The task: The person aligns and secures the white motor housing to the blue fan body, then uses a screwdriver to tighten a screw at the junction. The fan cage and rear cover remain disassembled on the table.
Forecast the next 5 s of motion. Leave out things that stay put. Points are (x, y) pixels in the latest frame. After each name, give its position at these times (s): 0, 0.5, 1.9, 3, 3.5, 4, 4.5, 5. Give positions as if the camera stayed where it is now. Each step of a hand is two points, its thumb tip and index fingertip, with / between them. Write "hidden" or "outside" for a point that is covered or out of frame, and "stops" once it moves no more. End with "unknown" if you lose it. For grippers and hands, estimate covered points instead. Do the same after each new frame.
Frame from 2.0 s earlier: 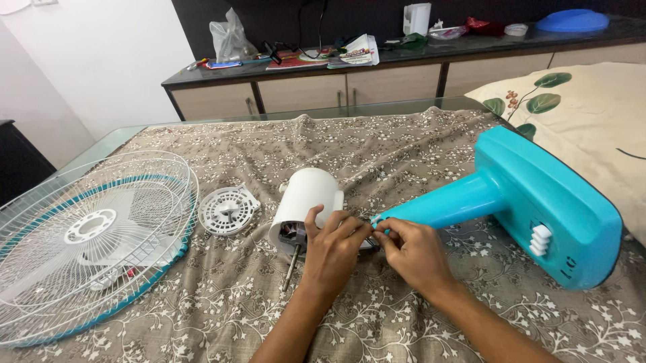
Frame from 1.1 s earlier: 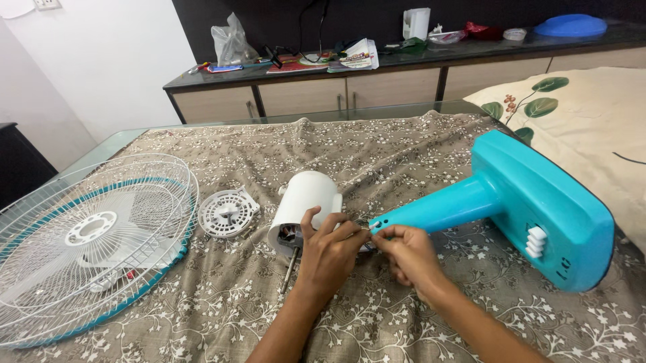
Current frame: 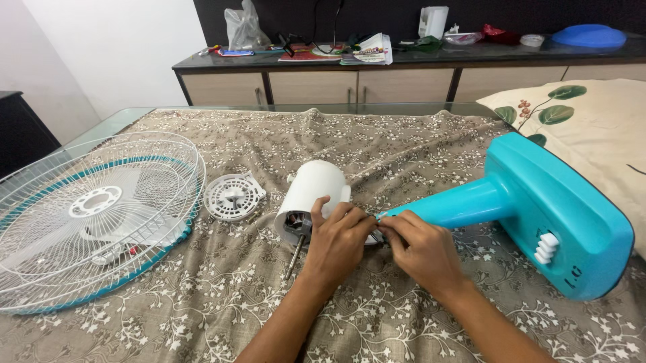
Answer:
left hand: (367, 225)/(373, 225) (364, 226)/(373, 228) (296, 212)/(284, 175) (365, 247)/(338, 254) (374, 231)/(378, 237) (335, 218)/(356, 224) (336, 214)/(363, 226) (346, 218)/(357, 238)
right hand: (385, 230)/(384, 222) (389, 228)/(387, 232) (410, 241)/(399, 202) (406, 233)/(403, 196) (410, 230)/(405, 193) (407, 229)/(403, 192) (400, 226)/(397, 190) (398, 226)/(396, 189)

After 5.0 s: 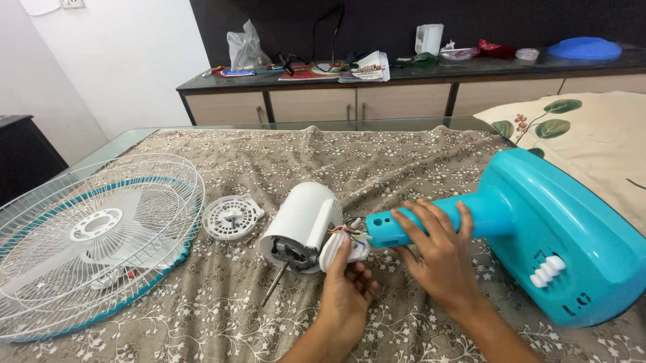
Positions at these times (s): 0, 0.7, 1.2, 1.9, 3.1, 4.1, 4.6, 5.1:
turquoise fan base with neck: (528, 226) (523, 227) (523, 227) (523, 226) (524, 225) (524, 242) stops
left hand: (343, 241)/(354, 261) (346, 233)/(358, 254) (346, 230)/(352, 255) (357, 234)/(369, 237) (341, 228)/(372, 232) (351, 225)/(371, 232) stops
right hand: (395, 249)/(392, 212) (394, 259)/(392, 221) (395, 262)/(391, 226) (370, 264)/(368, 229) (408, 255)/(408, 213) (396, 253)/(402, 217) stops

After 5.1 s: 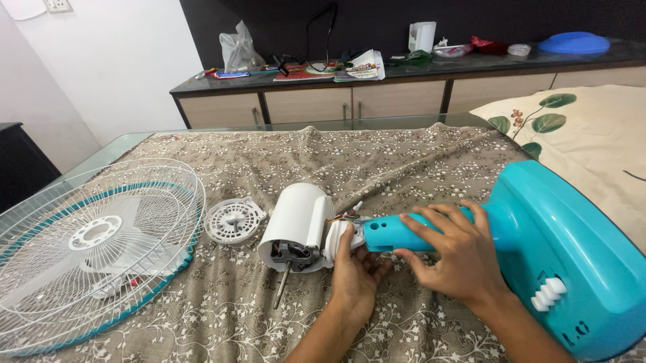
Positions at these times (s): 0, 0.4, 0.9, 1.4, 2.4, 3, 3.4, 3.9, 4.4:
turquoise fan base with neck: (526, 242) (525, 241) (524, 238) (523, 237) (522, 236) (518, 232) stops
right hand: (399, 254)/(403, 219) (397, 253)/(402, 218) (392, 251)/(400, 216) (393, 248)/(401, 214) (398, 241)/(407, 210) (395, 239)/(403, 206) (393, 240)/(400, 206) (393, 239)/(401, 205) (411, 243)/(401, 205)

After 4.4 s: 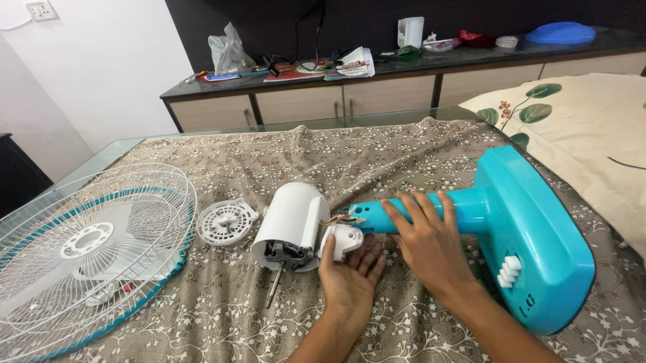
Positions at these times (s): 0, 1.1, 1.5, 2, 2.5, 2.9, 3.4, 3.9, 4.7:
left hand: (330, 237)/(354, 235) (332, 235)/(358, 229) (333, 235)/(360, 226) (333, 236)/(367, 232) (307, 239)/(358, 229) (327, 233)/(364, 233) (329, 230)/(369, 228) (338, 232)/(374, 236) (335, 232)/(352, 226)
right hand: (398, 238)/(386, 201) (392, 245)/(379, 210) (391, 246)/(379, 211) (349, 243)/(348, 206) (337, 252)/(333, 236) (339, 264)/(337, 245) (359, 273)/(353, 211) (381, 246)/(368, 219) (404, 237)/(386, 200)

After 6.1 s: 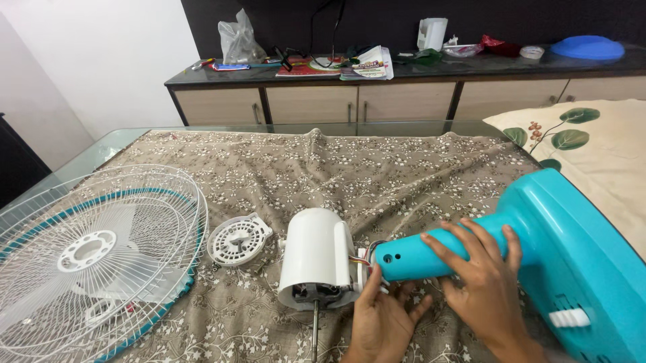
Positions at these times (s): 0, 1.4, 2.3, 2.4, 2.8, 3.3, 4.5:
turquoise fan base with neck: (545, 257) (536, 249) (532, 250) (535, 251) (537, 252) (530, 251) (506, 250)
left hand: (374, 265)/(389, 259) (356, 269)/(391, 259) (365, 265)/(393, 261) stops
right hand: (444, 276)/(424, 236) (389, 289)/(380, 273) (386, 243)/(373, 236) (386, 241)/(377, 237) (388, 240)/(378, 234) (394, 238)/(382, 229) (424, 265)/(406, 243)

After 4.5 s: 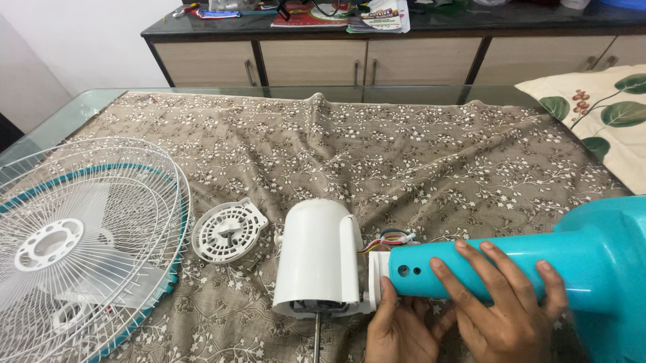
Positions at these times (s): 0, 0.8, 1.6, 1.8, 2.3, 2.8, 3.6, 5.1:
white fan motor housing: (319, 257) (317, 259) (313, 260) (310, 262) (310, 270) (324, 292) (324, 292) (322, 257)
turquoise fan base with neck: (568, 273) (551, 266) (581, 267) (589, 274) (620, 298) (645, 319) (633, 315) (610, 286)
small screw with white knob: (228, 233) (228, 233) (228, 233) (228, 233) (228, 233) (228, 233) hidden (409, 242)
left hand: (381, 282)/(410, 261) (382, 287)/(408, 264) (387, 281)/(404, 266) (385, 282)/(399, 267) (398, 300)/(413, 284) outside (220, 248)/(224, 245) (413, 291)/(422, 281)
right hand: (460, 291)/(438, 263) (454, 290)/(436, 262) (448, 291)/(430, 255) (447, 296)/(426, 259) (445, 322)/(444, 277) (449, 344)/(448, 306) (454, 337)/(451, 305) (438, 269)/(430, 249)

